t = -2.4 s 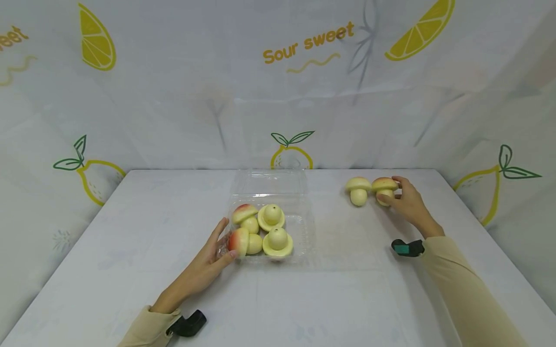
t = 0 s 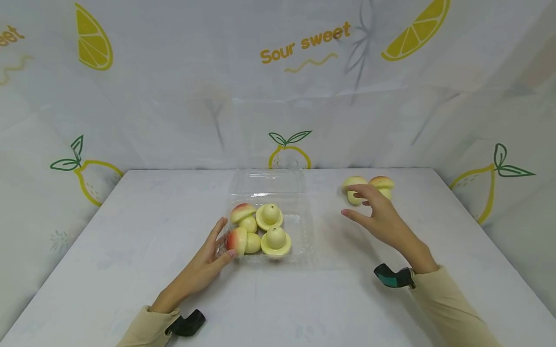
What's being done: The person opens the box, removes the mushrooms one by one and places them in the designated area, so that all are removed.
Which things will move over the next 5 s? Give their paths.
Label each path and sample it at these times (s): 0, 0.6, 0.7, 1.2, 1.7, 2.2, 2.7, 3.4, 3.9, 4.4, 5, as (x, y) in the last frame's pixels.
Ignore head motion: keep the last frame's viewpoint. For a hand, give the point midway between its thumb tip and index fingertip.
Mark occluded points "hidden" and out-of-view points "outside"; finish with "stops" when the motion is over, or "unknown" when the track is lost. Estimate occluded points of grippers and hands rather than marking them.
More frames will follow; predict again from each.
yellow toy mushroom with red-tipped cap: (275, 243) (275, 243) (275, 243) (275, 243) (275, 243) (277, 243) (283, 241) (288, 241) (288, 240) (291, 237) (295, 225)
right hand: (352, 203) (324, 210) (318, 213) (293, 225) (281, 237) (282, 240) (290, 241) (291, 240) (292, 240) (290, 237) (295, 224)

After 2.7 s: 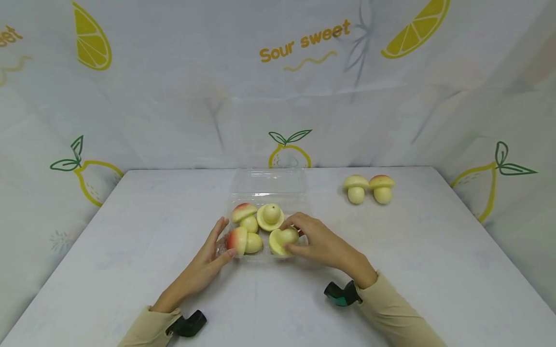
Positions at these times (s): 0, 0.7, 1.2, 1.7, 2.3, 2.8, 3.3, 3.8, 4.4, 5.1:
yellow toy mushroom with red-tipped cap: (283, 241) (288, 241) (288, 240) (291, 237) (295, 225) (309, 212) (327, 200) (348, 192) (369, 187) (402, 186)
right hand: (290, 240) (292, 240) (293, 239) (291, 236) (295, 224) (309, 212) (329, 197) (350, 188) (374, 182) (408, 181)

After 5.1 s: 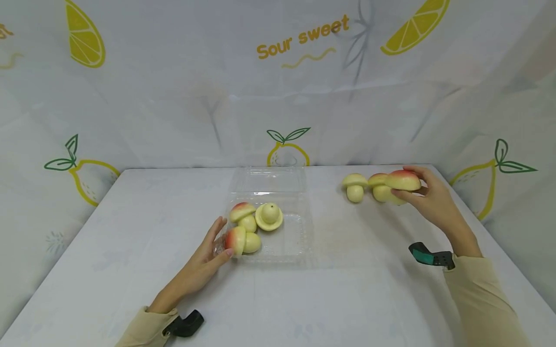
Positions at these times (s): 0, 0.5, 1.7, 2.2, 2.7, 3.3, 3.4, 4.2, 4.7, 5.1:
right hand: (407, 180) (415, 182) (423, 181) (423, 181) (427, 183) (412, 186) (407, 187) (376, 196) (363, 199) (345, 201)

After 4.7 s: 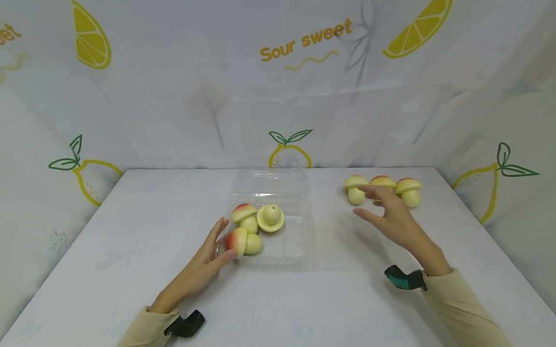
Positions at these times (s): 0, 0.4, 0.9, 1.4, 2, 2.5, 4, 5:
yellow toy mushroom with red-tipped cap: (270, 218) (270, 218) (270, 218) (270, 218) (270, 218) (270, 218) (274, 221) (278, 228)
right hand: (364, 201) (347, 203) (323, 207) (307, 210) (289, 217) (279, 217) (279, 222) (282, 229)

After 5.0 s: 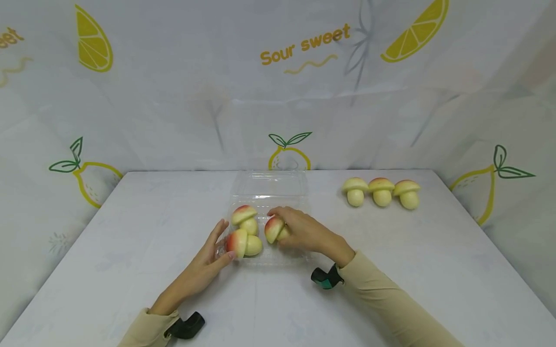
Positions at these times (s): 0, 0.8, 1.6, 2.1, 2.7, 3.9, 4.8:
yellow toy mushroom with red-tipped cap: (278, 229) (281, 221) (299, 213) (317, 210) (341, 209) (356, 214) (359, 214)
right hand: (282, 230) (281, 222) (298, 213) (317, 209) (342, 206) (360, 209) (365, 207)

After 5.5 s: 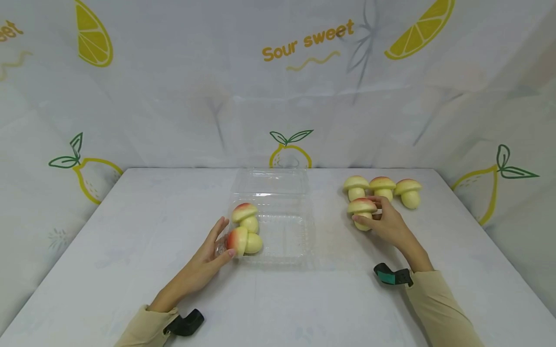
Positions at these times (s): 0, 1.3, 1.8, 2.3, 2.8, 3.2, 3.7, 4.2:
right hand: (368, 206) (377, 204) (375, 200) (359, 203) (336, 209) (313, 219) (288, 229) (268, 236)

